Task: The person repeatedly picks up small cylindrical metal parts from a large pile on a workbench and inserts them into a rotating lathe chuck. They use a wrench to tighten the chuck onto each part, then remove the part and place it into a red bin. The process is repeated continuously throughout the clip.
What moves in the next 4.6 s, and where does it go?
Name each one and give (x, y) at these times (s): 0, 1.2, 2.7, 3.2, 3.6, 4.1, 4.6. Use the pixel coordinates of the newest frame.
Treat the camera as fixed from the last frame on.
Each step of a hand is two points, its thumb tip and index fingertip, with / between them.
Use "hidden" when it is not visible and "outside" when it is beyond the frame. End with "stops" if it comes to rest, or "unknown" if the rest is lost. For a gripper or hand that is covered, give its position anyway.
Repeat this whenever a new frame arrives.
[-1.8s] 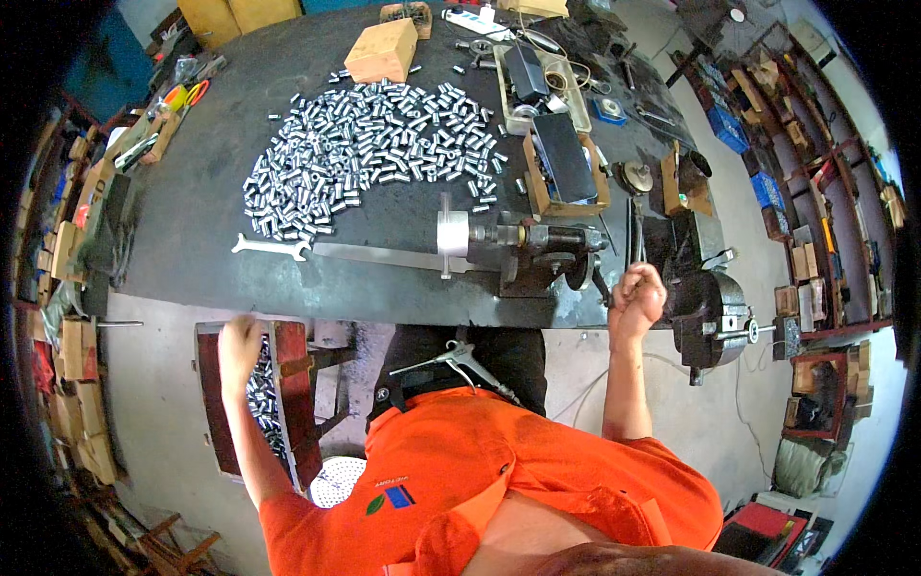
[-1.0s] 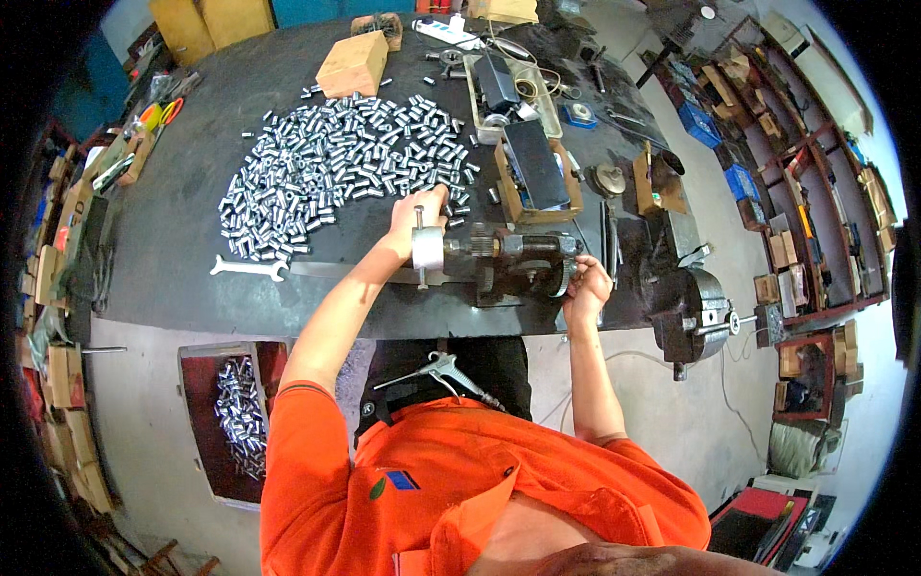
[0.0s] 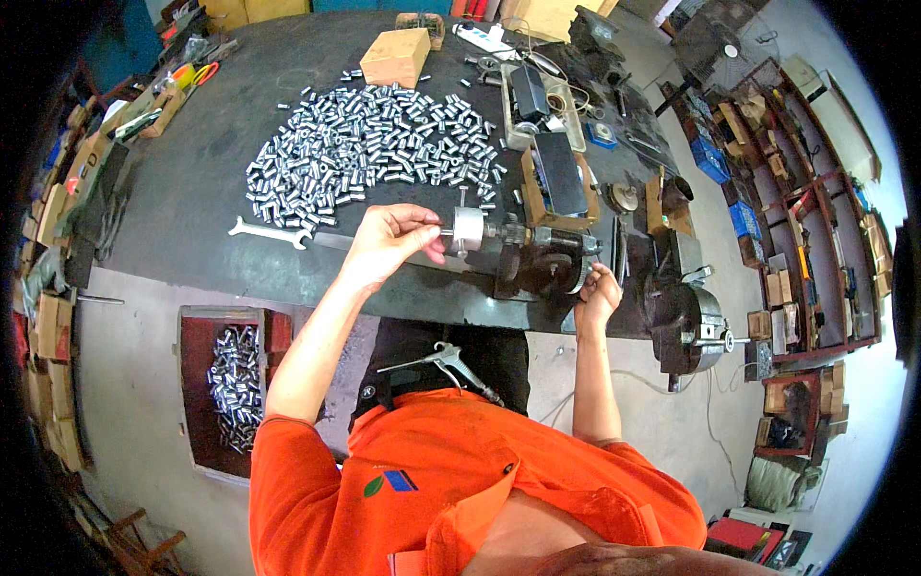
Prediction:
silver cylindrical chuck with screws: (468, 229) (438, 208) (470, 227) stops
black crank handle: (583, 295) (615, 289) (576, 298) stops
small cylindrical metal part: (445, 232) (386, 187) (448, 227) stops
left hand: (435, 230)/(440, 222) (394, 185)/(395, 173) (439, 220)/(443, 219) stops
right hand: (604, 270)/(596, 265) (594, 280)/(592, 272) (545, 443)/(542, 442) (547, 445)/(542, 441) (548, 447)/(543, 441) (549, 452)/(542, 445) (607, 339)/(596, 324)

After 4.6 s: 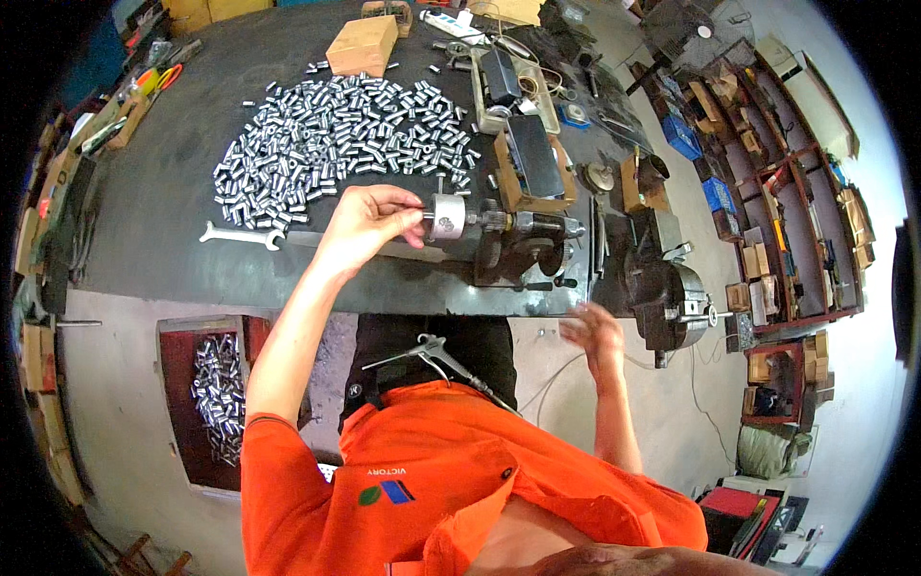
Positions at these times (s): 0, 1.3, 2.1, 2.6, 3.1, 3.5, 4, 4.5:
black crank handle: (558, 284) (566, 261) (596, 234) (567, 260) (596, 270) (573, 221) (583, 285) (566, 264)
small cylindrical metal part: (427, 215) (429, 215) (429, 213) (426, 217) (422, 218) (407, 217) hidden hidden
left hand: (418, 214)/(421, 206) (423, 217)/(426, 211) (423, 221)/(425, 214) (423, 205)/(420, 227) (417, 208)/(415, 233) (392, 214)/(392, 233) (213, 350)/(207, 354) (413, 170)/(400, 166)
right hand: (592, 319)/(579, 304) (582, 224)/(571, 217) (630, 209)/(622, 202) (578, 233)/(568, 229) (630, 247)/(620, 242) (579, 202)/(573, 198) (618, 265)/(601, 258) (580, 243)/(572, 237)

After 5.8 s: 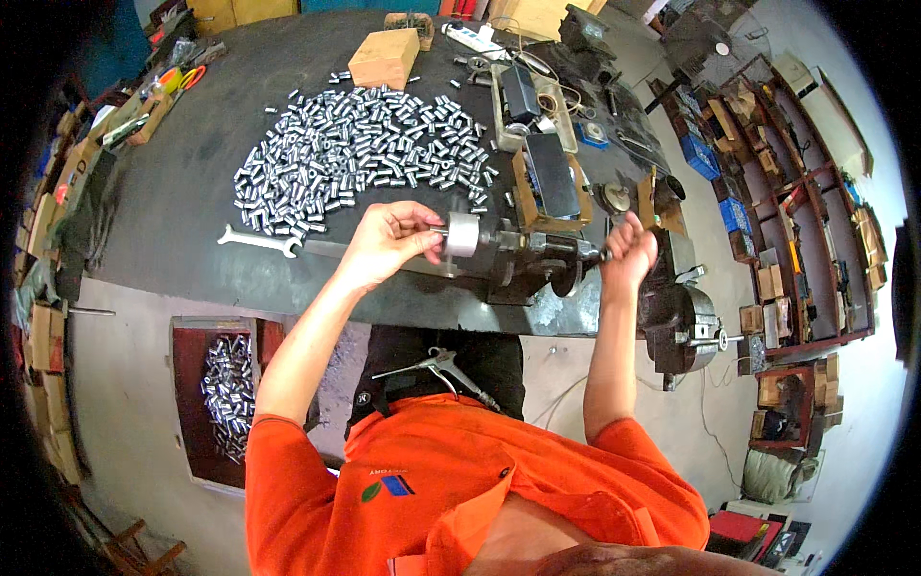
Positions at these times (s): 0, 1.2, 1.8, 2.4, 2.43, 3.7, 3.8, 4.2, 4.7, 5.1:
black crank handle: (607, 255) (602, 301) (611, 266) (598, 240) (601, 243) (576, 297) (577, 296) (584, 306) (588, 309) (611, 273)
small cylindrical metal part: (440, 232) (443, 234) (438, 234) (334, 260) (311, 270) hidden hidden hidden hidden hidden
small cylindrical metal part: hidden hidden hidden hidden hidden (420, 221) (437, 231) stops
left hand: (437, 238)/(441, 229) (440, 232)/(440, 239) (432, 225)/(429, 245) (321, 259)/(324, 272) (300, 268)/(304, 282) (412, 227)/(417, 217) (424, 235)/(430, 225) (434, 233)/(437, 226) (435, 226)/(437, 228) (433, 235)/(437, 226)
right hand: (639, 227)/(626, 217) (637, 277)/(627, 270) (645, 243)/(638, 236) (624, 218)/(616, 209) (633, 223)/(624, 214) (598, 274)/(590, 265) (598, 274)/(591, 264) (608, 285)/(602, 276) (613, 287)/(606, 277) (641, 243)/(630, 233)

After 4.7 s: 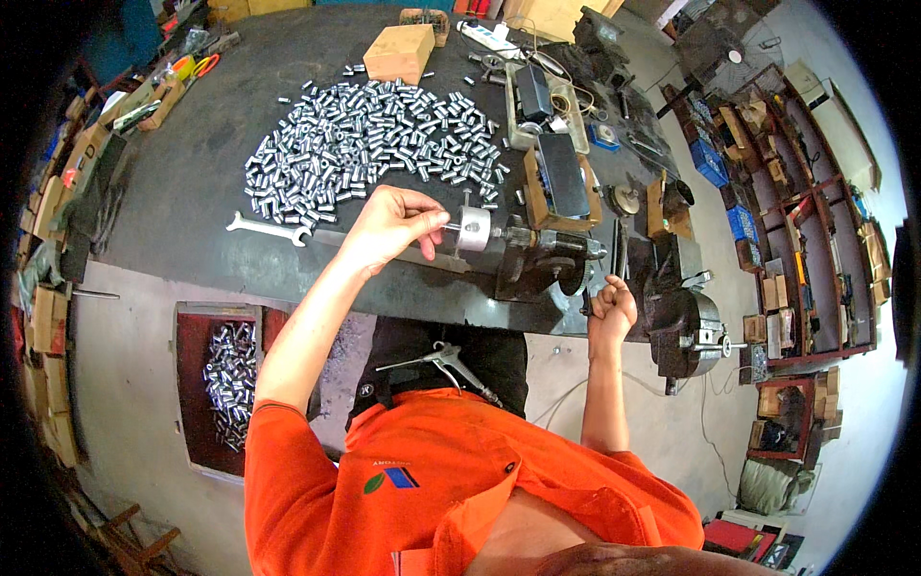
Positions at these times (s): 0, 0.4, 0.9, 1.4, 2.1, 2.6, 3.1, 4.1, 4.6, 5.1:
black crank handle: (593, 308) (617, 273) (582, 291) (615, 247) (618, 277) (597, 240) (589, 309) (576, 293) (580, 299) (585, 294)
left hand: (444, 220)/(445, 222) (441, 228)/(445, 220) (447, 231)/(450, 220) (447, 233)/(450, 219) (450, 223)/(449, 235) (446, 217)/(440, 236) (422, 221)/(421, 234) (382, 228)/(379, 221) (454, 224)/(453, 212) (445, 229)/(447, 221)
right hand: (619, 287)/(611, 276) (647, 244)/(637, 234) (602, 259)/(594, 252) (645, 222)/(637, 212) (653, 258)/(644, 249) (611, 219)/(600, 214) (618, 285)/(606, 277) (597, 270)/(592, 259) (604, 274)/(595, 266) (607, 276)/(600, 266)

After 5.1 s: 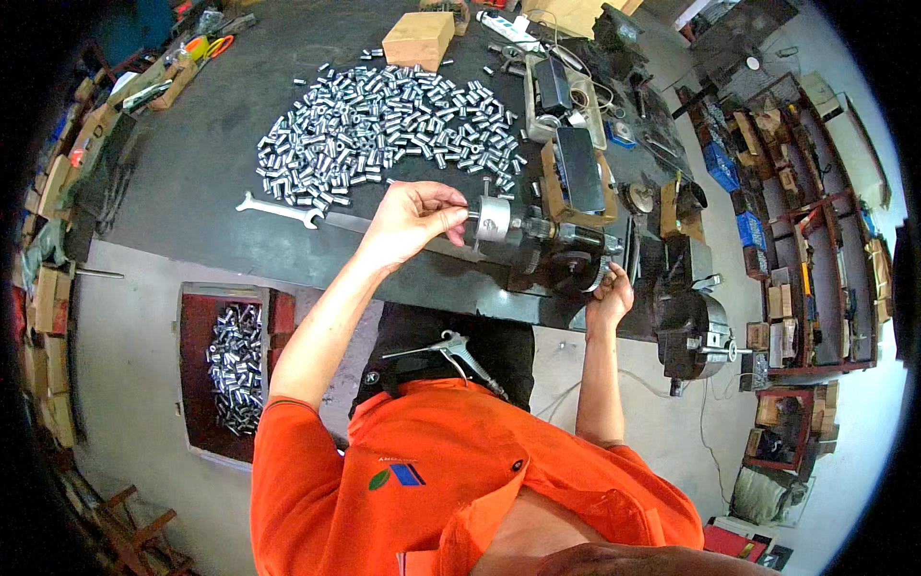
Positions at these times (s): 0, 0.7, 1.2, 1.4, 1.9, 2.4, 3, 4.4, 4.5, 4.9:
silver cylindrical chuck with screws: (494, 219) (490, 218) (492, 220) (493, 221) (494, 216) (491, 220) (491, 220) (466, 228) stops
black crank handle: (596, 291) (621, 238) (623, 299) (632, 258) (622, 239) (603, 306) (627, 284) (591, 291) stops
left hand: (463, 217)/(466, 209) (464, 218)/(466, 210) (468, 222)/(471, 209) (468, 223)/(471, 210) (473, 210)/(471, 220) (470, 202)/(461, 230) (459, 205)/(454, 228) (507, 206)/(510, 194) (505, 208)/(505, 199) (448, 204)/(447, 196)
right hand: (619, 275)/(612, 264) (650, 212)/(638, 201) (657, 273)/(646, 267) (667, 229)/(655, 220) (646, 213)/(637, 204) (633, 280)/(626, 273) (671, 272)/(655, 257) (613, 271)/(607, 261) stops

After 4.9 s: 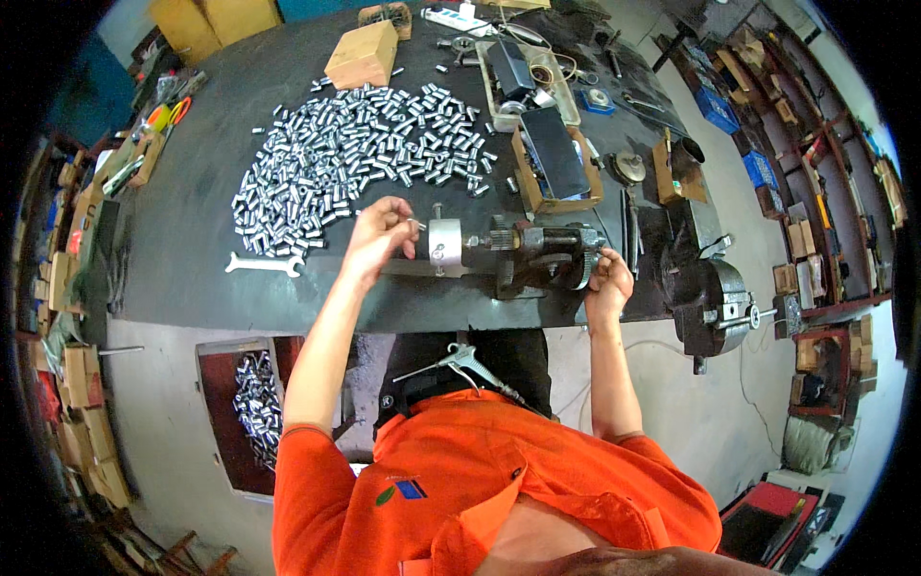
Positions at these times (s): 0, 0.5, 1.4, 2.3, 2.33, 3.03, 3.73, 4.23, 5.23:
silver cylindrical chuck with screws: (445, 246) (465, 230) (469, 228) (475, 222) (474, 222) (456, 235) (454, 234) (420, 236) (412, 237)
black crank handle: (591, 285) (598, 285) (595, 274) (604, 219) (603, 218) (625, 275) (620, 229) (589, 279) (588, 280)
small cylindrical metal part: (417, 225) (435, 238) (435, 239) (439, 237) (438, 237) (436, 235) (428, 239) (338, 269) hidden
left hand: (417, 225)/(416, 216) (426, 240)/(428, 229) (430, 233)/(435, 231) (434, 228)/(433, 233) (432, 228)/(432, 233) (427, 217)/(431, 254) (420, 222)/(417, 254) (324, 263)/(330, 284) (484, 195)/(477, 194)
right hand: (617, 255)/(605, 248) (620, 259)/(612, 251) (615, 247)/(606, 240) (609, 189)/(596, 185) (609, 189)/(597, 185) (661, 245)/(651, 239) (653, 206)/(645, 194) (610, 268)/(607, 254) (608, 265)/(602, 254)

